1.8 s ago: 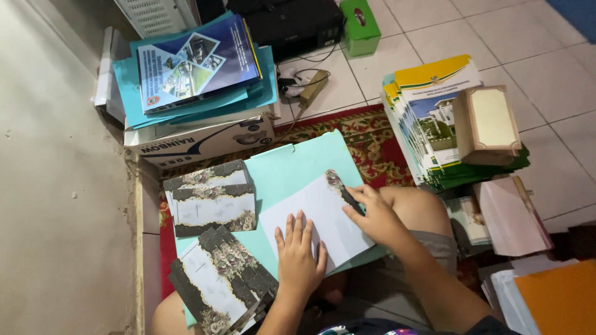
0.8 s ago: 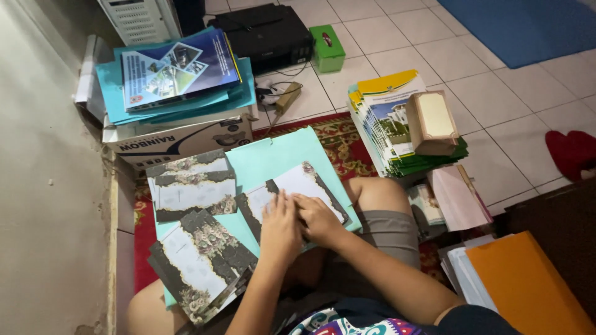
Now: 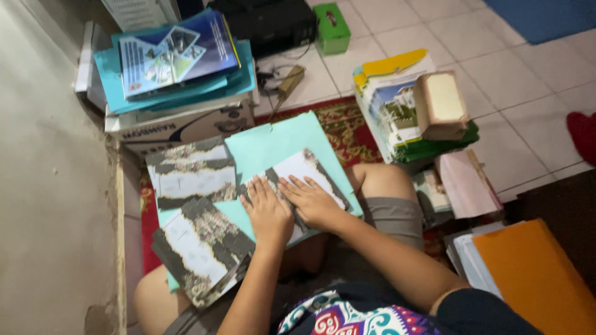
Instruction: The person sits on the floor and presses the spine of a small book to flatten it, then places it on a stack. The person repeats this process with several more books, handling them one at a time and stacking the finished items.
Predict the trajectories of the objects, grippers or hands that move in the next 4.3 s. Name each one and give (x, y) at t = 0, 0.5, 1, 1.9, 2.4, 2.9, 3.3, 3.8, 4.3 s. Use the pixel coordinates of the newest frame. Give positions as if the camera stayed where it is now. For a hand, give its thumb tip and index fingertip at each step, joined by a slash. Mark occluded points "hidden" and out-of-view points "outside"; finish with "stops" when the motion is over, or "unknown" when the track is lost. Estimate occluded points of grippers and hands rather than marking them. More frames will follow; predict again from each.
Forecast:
floral invitation card: (272, 207) (268, 211) (266, 210) (269, 211) (270, 213) (266, 213) (268, 215) (227, 234) (193, 272)
pile of folded floral cards: (202, 251) (202, 251) (202, 251) (202, 251) (202, 251) (202, 251) (202, 251) (202, 251) (216, 259)
left hand: (280, 201)/(263, 179) (277, 204)/(258, 182) (275, 201)/(259, 178) (283, 191)/(272, 171) (286, 218)/(276, 197) (284, 201)/(274, 181) (294, 246)/(299, 220) (219, 266)/(203, 242) (191, 272)/(170, 274)
right hand: (300, 207)/(278, 186) (281, 185)/(264, 167) (307, 227)/(289, 202) (307, 225)/(290, 201) (282, 194)/(269, 174) (303, 229)/(290, 207) (305, 206)/(295, 199) (246, 222)/(241, 191) (227, 214)/(215, 189)

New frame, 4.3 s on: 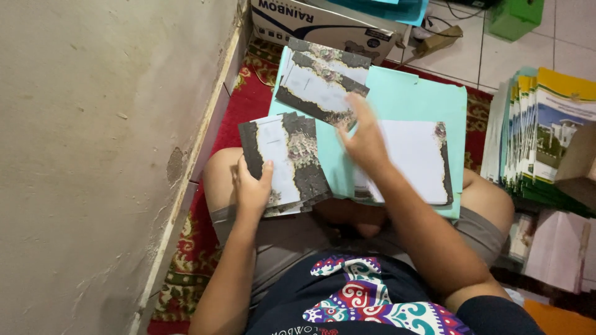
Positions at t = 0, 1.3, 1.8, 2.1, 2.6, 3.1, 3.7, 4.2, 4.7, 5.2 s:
floral invitation card: (270, 163) (284, 176) (279, 175) (275, 176) hidden hidden hidden hidden hidden hidden
pile of folded floral cards: (291, 165) (278, 159) (278, 160) (273, 162) (270, 147) (258, 135) (309, 133) (298, 147) (303, 149) (307, 148)
small bunch of folded floral cards: (321, 88) (321, 88) (325, 80) (332, 85) (266, 158) hidden hidden hidden hidden hidden
left hand: (271, 162)/(248, 152) (271, 159)/(245, 141) (265, 161)/(239, 143) (260, 160)/(235, 144) (214, 156)/(234, 136) (248, 142)/(232, 135) (268, 158)/(198, 123) (284, 164)/(241, 123) (278, 158)/(271, 133) (282, 153)/(248, 122)
right hand: (339, 131)/(345, 99) (300, 174)/(311, 152) (361, 88)/(382, 70) (377, 97)/(380, 89) (304, 177)/(304, 163) (318, 176)/(323, 150) (338, 156)/(336, 149) (332, 165)/(332, 137) (343, 158)/(353, 117) (342, 152)/(348, 144)

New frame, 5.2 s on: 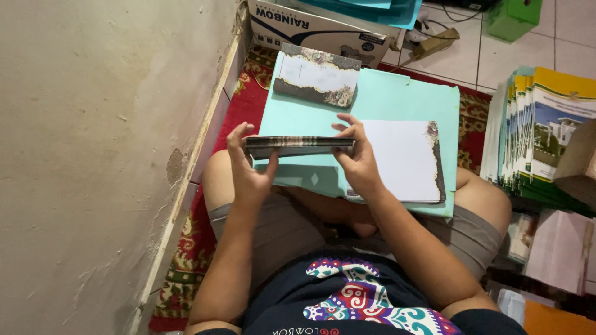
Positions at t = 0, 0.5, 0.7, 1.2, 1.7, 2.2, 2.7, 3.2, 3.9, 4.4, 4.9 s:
pile of folded floral cards: (299, 146) (300, 151) (302, 149) (300, 145) (302, 155) (338, 101) (320, 87) (317, 78) (306, 132) (309, 137) (309, 117)
left hand: (275, 151)/(242, 121) (287, 157)/(272, 148) (280, 147)/(277, 143) (281, 148)/(279, 146) (281, 152)/(277, 149) (275, 130)/(286, 127) (299, 96)/(278, 61) (301, 85)/(283, 73) (286, 157)/(264, 130) (299, 156)/(275, 132) (294, 127)/(272, 106)
right hand: (333, 149)/(337, 141) (321, 153)/(322, 151) (322, 149)/(325, 151) (290, 145)/(291, 142) (347, 149)/(349, 149) (316, 152)/(321, 128) (362, 96)/(359, 91) (345, 98)/(360, 85) (332, 137)/(336, 115) (335, 153)/(331, 123) (340, 135)/(342, 106)

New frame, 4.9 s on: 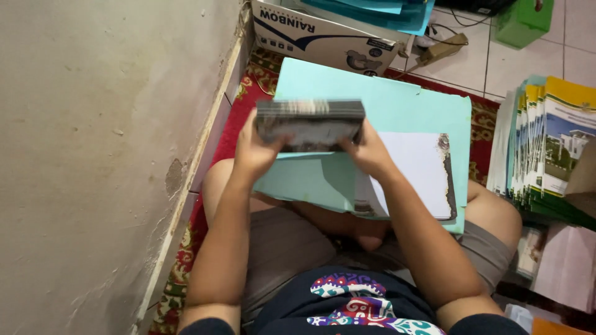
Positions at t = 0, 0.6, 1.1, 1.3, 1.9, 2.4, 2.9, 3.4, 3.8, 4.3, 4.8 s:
pile of folded floral cards: (310, 125) (320, 75) (323, 60) stops
floral invitation card: (408, 176) (408, 176) (399, 170) (393, 162) (383, 155) (382, 154) (364, 153) stops
left hand: (294, 134)/(272, 112) (304, 75)/(273, 57) (352, 159)/(351, 140) (388, 304)/(373, 282) (397, 170)/(398, 145) (377, 162)/(383, 142) (382, 138)/(387, 118) (377, 145)/(380, 121) stops
right hand: (340, 141)/(343, 112) (346, 88)/(354, 90) (437, 175)/(436, 171) (452, 186)/(451, 189) (412, 174)/(433, 162) (414, 166)/(402, 156) (395, 172)/(385, 153) (390, 154)/(379, 126) (390, 182)/(384, 153) (386, 143)/(383, 118) (392, 173)/(384, 145)

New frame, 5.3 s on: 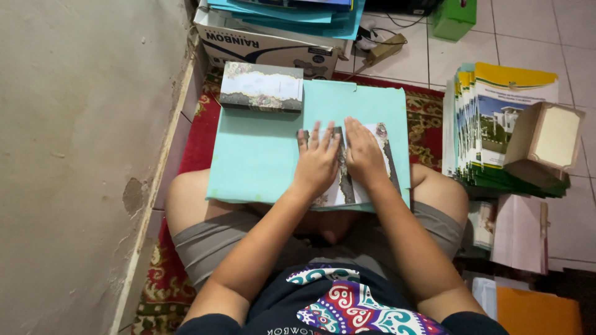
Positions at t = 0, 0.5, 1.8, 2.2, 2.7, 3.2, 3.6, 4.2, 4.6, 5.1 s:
floral invitation card: (326, 167) (289, 164) (256, 163) stops
floral invitation card: hidden (345, 160) (344, 152) (325, 156) (321, 155) (320, 154) (321, 159) (321, 160) (322, 164) (299, 153)
left hand: (337, 158)/(338, 136) (326, 192)/(318, 166) (335, 165)/(341, 149) (316, 144)/(310, 119) (334, 149)/(333, 123) (333, 144)/(329, 119) (331, 147)/(328, 122) (338, 151)/(332, 126) (350, 216)/(360, 182) (306, 204)/(326, 186)
right hand: (351, 145)/(344, 121) (365, 132)/(360, 111) (384, 153)/(370, 142) (355, 167)/(339, 153) (340, 149)/(335, 125) (352, 176)/(343, 149) (342, 139)/(335, 115) (350, 169)/(339, 142) (358, 147)/(352, 127) (359, 141)/(353, 126)

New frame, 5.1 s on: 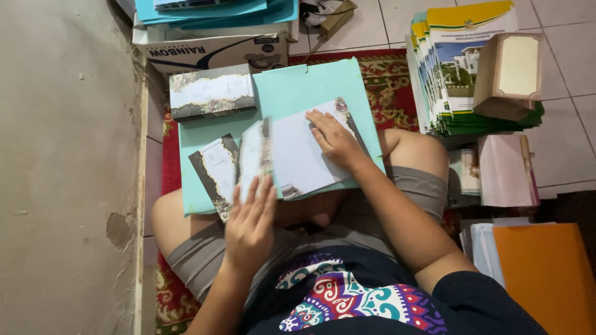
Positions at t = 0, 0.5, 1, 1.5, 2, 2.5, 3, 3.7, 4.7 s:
floral invitation card: (255, 158) (221, 176) stops
floral invitation card: (315, 149) (315, 149) (314, 139) (295, 150) (286, 151) (285, 152) (287, 148) (284, 150) (289, 161)
left hand: (265, 210)/(277, 189) (302, 182)/(293, 161) (315, 153)/(308, 129) (273, 143)/(275, 123) (300, 142)/(292, 119) (297, 142)/(288, 118) (297, 140)/(285, 118) (301, 142)/(287, 118) (303, 149)/(289, 125)
right hand: (312, 130)/(304, 117) (342, 143)/(358, 119) (347, 132)/(349, 119) (314, 162)/(305, 141) (319, 157)/(300, 135) (312, 150)/(296, 127) (307, 129)/(291, 107) (309, 147)/(297, 122) (305, 135)/(292, 112)

